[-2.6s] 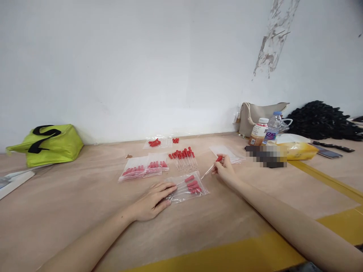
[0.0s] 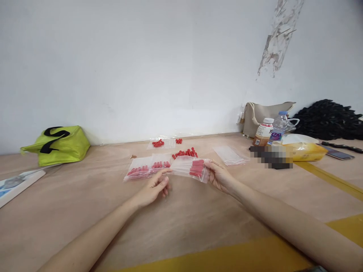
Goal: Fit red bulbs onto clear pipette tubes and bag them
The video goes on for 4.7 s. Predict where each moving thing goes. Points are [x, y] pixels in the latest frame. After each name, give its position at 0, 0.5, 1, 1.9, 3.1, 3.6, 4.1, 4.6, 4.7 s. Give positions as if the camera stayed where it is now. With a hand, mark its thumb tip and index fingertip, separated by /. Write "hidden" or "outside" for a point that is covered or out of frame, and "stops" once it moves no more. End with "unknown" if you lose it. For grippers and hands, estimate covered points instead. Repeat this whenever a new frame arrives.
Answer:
clear zip bag of droppers: [188, 168] [136, 160] [123, 172] [120, 175] stops
clear zip bag: hidden hidden [226, 153] [171, 187] [176, 193] stops
left hand: [168, 178]/[172, 171] [138, 162]/[135, 153] [123, 169]/[117, 161] [154, 175]/[160, 169] [174, 207]/[186, 199] [173, 205]/[183, 197] stops
right hand: [204, 163]/[201, 162] [213, 159]/[215, 160] [224, 160]/[226, 162] [193, 198]/[192, 198] unknown

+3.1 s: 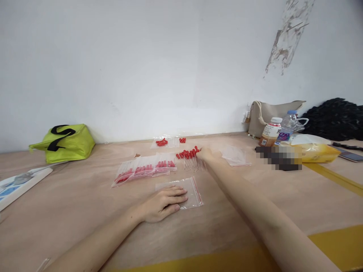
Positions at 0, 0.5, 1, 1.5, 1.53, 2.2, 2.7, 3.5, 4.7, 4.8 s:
clear zip bag: [180, 193] [180, 193] [180, 193] [180, 193] [180, 193] [181, 188] [183, 190] [190, 186] stops
red-bulb dropper: hidden [207, 173] [208, 174] [208, 175] [208, 175] [195, 185] [192, 188] [190, 189] [193, 191] [193, 191]
left hand: [179, 208]/[191, 199] [178, 205]/[188, 198] [178, 206]/[189, 197] [178, 205]/[189, 197] [178, 205]/[189, 197] [177, 198]/[186, 185] [179, 199]/[188, 186] [176, 197]/[183, 191] stops

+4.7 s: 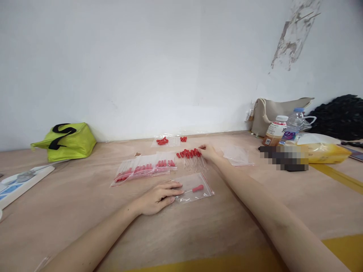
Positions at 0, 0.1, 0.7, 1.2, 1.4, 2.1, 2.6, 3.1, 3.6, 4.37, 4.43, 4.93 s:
red-bulb dropper: [202, 154] [205, 154] [219, 172] [213, 175] [200, 187] [189, 186] [189, 186] [189, 186] [189, 186] hidden hidden hidden
red-bulb dropper: hidden hidden hidden hidden hidden hidden [203, 157] [205, 155] [210, 173] [194, 183] [193, 184] [190, 183]
left hand: [175, 199]/[186, 193] [175, 199]/[186, 193] [175, 199]/[185, 194] [175, 200]/[185, 194] [175, 200]/[184, 185] [175, 199]/[186, 193] [175, 199]/[185, 189] [175, 200]/[185, 192] stops
right hand: [199, 150]/[197, 150] [202, 149]/[201, 147] [224, 159]/[226, 160] [219, 165]/[221, 166] [210, 182]/[209, 177] [209, 170]/[207, 167] [200, 157]/[200, 156] [205, 156]/[208, 146] [214, 164]/[215, 162] [203, 183]/[203, 183] [203, 182]/[205, 181] [209, 165]/[209, 163]

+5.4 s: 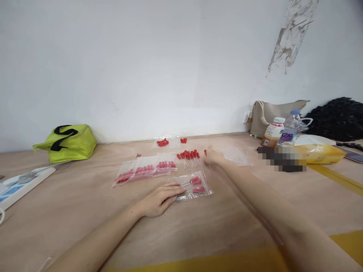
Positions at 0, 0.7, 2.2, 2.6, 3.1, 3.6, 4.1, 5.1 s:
clear zip bag: [192, 186] [191, 186] [192, 186] [192, 186] [192, 186] [192, 185] [191, 185] [195, 193]
red-bulb dropper: [206, 158] [213, 172] hidden hidden hidden hidden hidden hidden
red-bulb dropper: hidden hidden [201, 160] [218, 160] [215, 169] [212, 173] [200, 184] hidden
right hand: [206, 156]/[206, 147] [213, 169]/[218, 164] [199, 160]/[200, 157] [218, 158]/[220, 147] [213, 166]/[219, 161] [211, 170]/[217, 165] [207, 184]/[207, 178] [204, 185]/[207, 186]

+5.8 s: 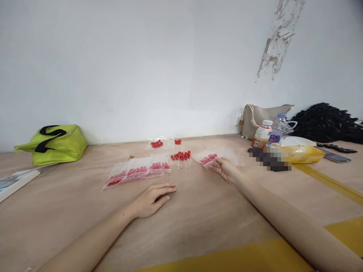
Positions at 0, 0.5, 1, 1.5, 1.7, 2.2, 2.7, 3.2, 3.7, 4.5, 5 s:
clear zip bag: hidden [226, 156] [214, 159] [198, 164] [182, 187] [186, 191] stops
red-bulb dropper: hidden hidden hidden hidden hidden [194, 158] [205, 161] [208, 172] [197, 183] [196, 189] [192, 189]
left hand: [168, 198]/[178, 190] [169, 197]/[178, 192] [168, 197]/[178, 191] [165, 189]/[167, 170] [166, 193]/[174, 178] [170, 204]/[180, 197] [171, 203]/[181, 197] [170, 204]/[180, 196] [170, 205]/[181, 198] [170, 204]/[183, 202] [170, 204]/[183, 201]
right hand: [215, 158]/[217, 159] [231, 159]/[237, 160] unknown

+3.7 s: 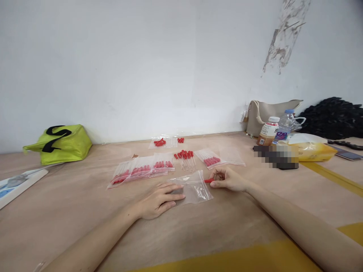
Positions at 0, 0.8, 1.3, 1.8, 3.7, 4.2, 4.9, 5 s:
red-bulb dropper: [201, 182] [201, 188] [197, 187] [194, 191] stops
red-bulb dropper: hidden hidden hidden hidden [195, 155] [216, 170] [195, 183] [193, 185]
left hand: [174, 203]/[186, 197] [174, 202]/[187, 201] [174, 202]/[187, 200] [175, 203]/[187, 198] [174, 200]/[182, 194] [174, 199]/[182, 193] [175, 198]/[182, 185] [175, 198]/[182, 187]
right hand: [211, 185]/[212, 181] [212, 188]/[215, 185] [208, 187]/[208, 183] [206, 190]/[204, 189] [189, 156]/[191, 149] [216, 167]/[222, 159] [203, 183]/[201, 183] [202, 184]/[200, 186]

